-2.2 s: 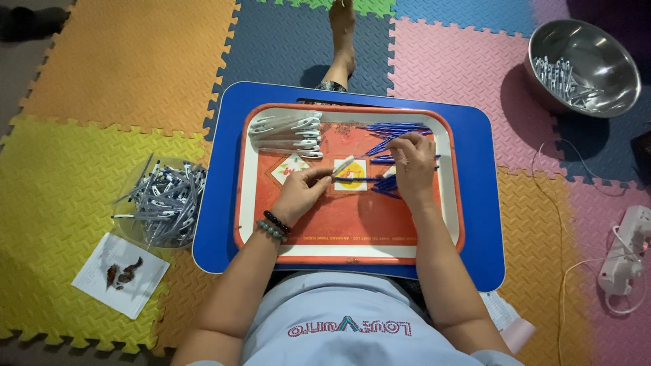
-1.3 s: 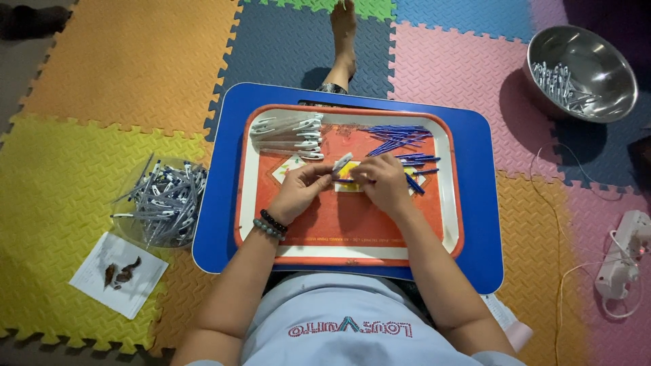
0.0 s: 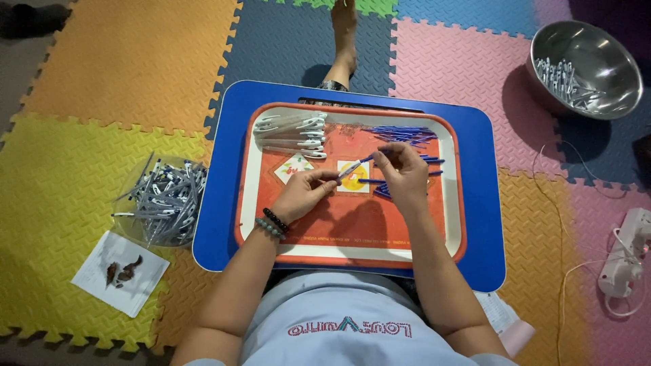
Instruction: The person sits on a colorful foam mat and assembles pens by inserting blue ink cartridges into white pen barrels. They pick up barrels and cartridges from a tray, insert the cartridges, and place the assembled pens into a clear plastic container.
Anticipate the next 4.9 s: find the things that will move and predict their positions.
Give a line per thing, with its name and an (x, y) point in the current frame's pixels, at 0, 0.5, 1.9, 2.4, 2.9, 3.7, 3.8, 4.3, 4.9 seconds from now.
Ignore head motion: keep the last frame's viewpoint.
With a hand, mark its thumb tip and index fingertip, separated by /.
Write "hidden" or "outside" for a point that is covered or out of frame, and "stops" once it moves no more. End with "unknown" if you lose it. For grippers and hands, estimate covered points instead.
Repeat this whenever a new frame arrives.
white and clear pen barrel: (347, 172) (349, 178) (348, 178) (349, 178) (346, 173) (232, 155) hidden hidden hidden
white and clear pen barrel: hidden hidden hidden hidden hidden (297, 151) (297, 151) (302, 161) (333, 158)
left hand: (332, 184)/(339, 176) (336, 191)/(342, 182) (336, 187)/(341, 181) (335, 188)/(341, 182) (333, 184)/(337, 178) (246, 148)/(245, 140) (275, 151)/(281, 143) (291, 161)/(296, 158) (328, 171)/(328, 159)
right hand: (376, 153)/(379, 149) (381, 151)/(379, 148) (368, 162)/(365, 164) (368, 163)/(364, 164) (372, 157)/(367, 162) (336, 151)/(339, 147) (329, 143)/(330, 135) (343, 158)/(346, 155) (367, 147)/(364, 140)

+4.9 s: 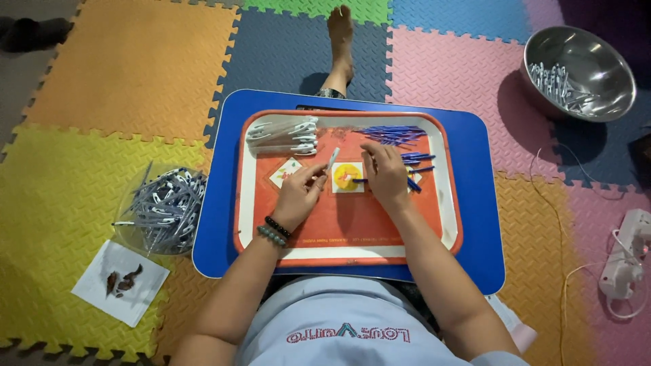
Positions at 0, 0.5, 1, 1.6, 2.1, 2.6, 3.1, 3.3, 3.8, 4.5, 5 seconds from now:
white and clear pen barrel: (331, 164) (342, 177) (343, 180) (343, 180) (341, 178) (341, 178) (341, 177) (341, 177) (342, 178) (347, 187) (345, 181)
thin blue ink cartridge: hidden hidden hidden hidden (388, 164) (383, 164) (381, 163) (380, 162) (378, 165) (373, 173) hidden
left hand: (325, 177)/(326, 165) (334, 192)/(338, 181) (333, 192)/(340, 183) (334, 191)/(339, 180) (332, 189)/(337, 179) (331, 190)/(337, 181) (331, 191)/(337, 179) (331, 191)/(337, 179) (332, 190)/(338, 179) (333, 194)/(342, 186) (332, 193)/(340, 184)
right hand: (364, 152)/(361, 146) (356, 165)/(363, 159) (358, 165)/(363, 160) (379, 159)/(375, 162) (388, 165)/(390, 162) (389, 172)/(393, 168) (387, 163)/(385, 159) (386, 160)/(383, 160) (383, 163)/(383, 164) (397, 158)/(396, 142) (369, 171)/(364, 167)

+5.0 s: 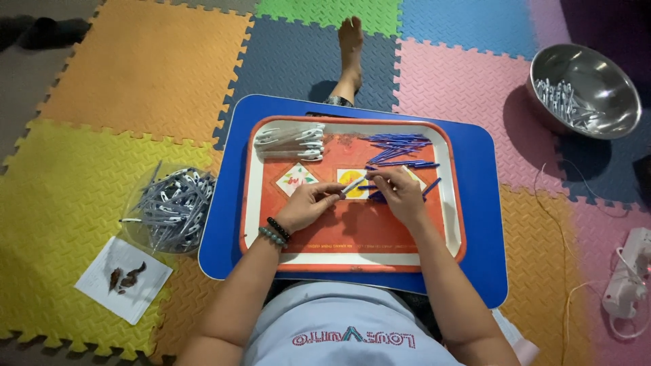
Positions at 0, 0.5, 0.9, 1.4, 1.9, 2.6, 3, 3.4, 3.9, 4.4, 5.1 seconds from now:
white and clear pen barrel: (350, 187) (334, 172) (338, 184) (339, 188) (350, 194) (353, 199) stops
short blue pen plunger: hidden (370, 190) (382, 183) (379, 176) (376, 178) (370, 190) (370, 191) (369, 191) hidden hidden hidden
left hand: (337, 198)/(345, 189) (331, 187)/(327, 152) (335, 200)/(335, 158) (336, 205)/(340, 169) (339, 206)/(350, 190) (339, 205)/(351, 198) stops
right hand: (374, 178)/(369, 174) (370, 188)/(372, 183) (376, 181)/(381, 177) (376, 179)/(379, 173) (383, 175)/(380, 173) (372, 183)/(371, 183) (368, 190)/(369, 189) (373, 187)/(375, 186) (367, 192)/(368, 191) (378, 181)/(377, 185) (377, 181)/(376, 187)

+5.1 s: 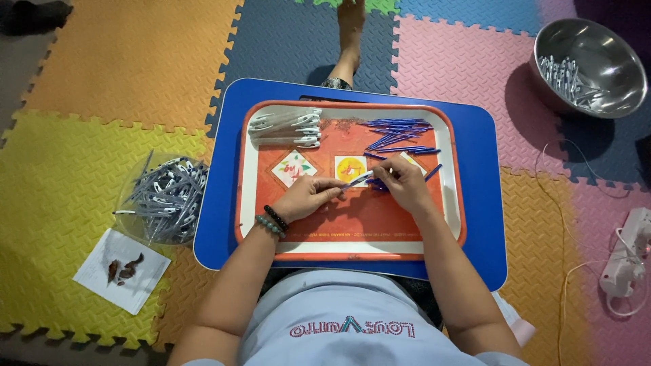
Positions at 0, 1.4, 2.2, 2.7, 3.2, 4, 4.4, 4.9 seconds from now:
white and clear pen barrel: (354, 183) (355, 182) (356, 179) (328, 157) hidden hidden hidden hidden
left hand: (337, 190)/(346, 186) (339, 193)/(346, 184) (340, 190)/(348, 184) (314, 174)/(322, 165) (175, 184)/(160, 168) (279, 154)/(287, 142) (285, 152)/(284, 141) (287, 153)/(285, 143)
right hand: (375, 167)/(374, 173) (373, 160)/(379, 182) (373, 156)/(376, 182) (377, 155)/(373, 179) (378, 157)/(371, 174) (339, 134)/(331, 122) (346, 142)/(344, 141) (347, 146)/(352, 144)

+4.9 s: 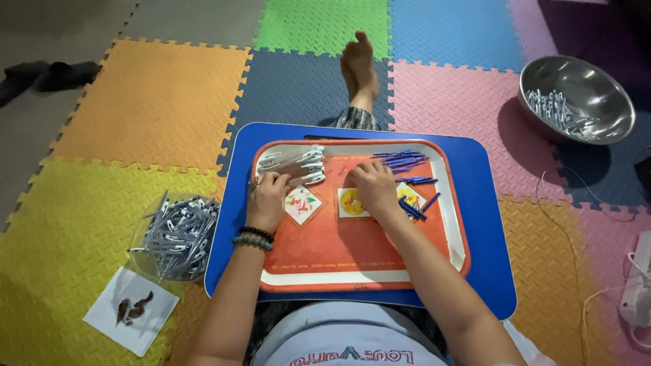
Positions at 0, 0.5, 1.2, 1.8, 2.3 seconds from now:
white and clear pen barrel: (300, 180) (296, 183) (302, 160) (311, 159) (311, 134)
left hand: (290, 186)/(288, 177) (290, 187)/(290, 180) (303, 180)/(302, 164) (312, 168)/(312, 162) (321, 146)/(313, 141)
right hand: (347, 178)/(351, 176) (350, 188)/(354, 183) (354, 188)/(353, 179) (355, 194)/(358, 187) (355, 196)/(357, 191)

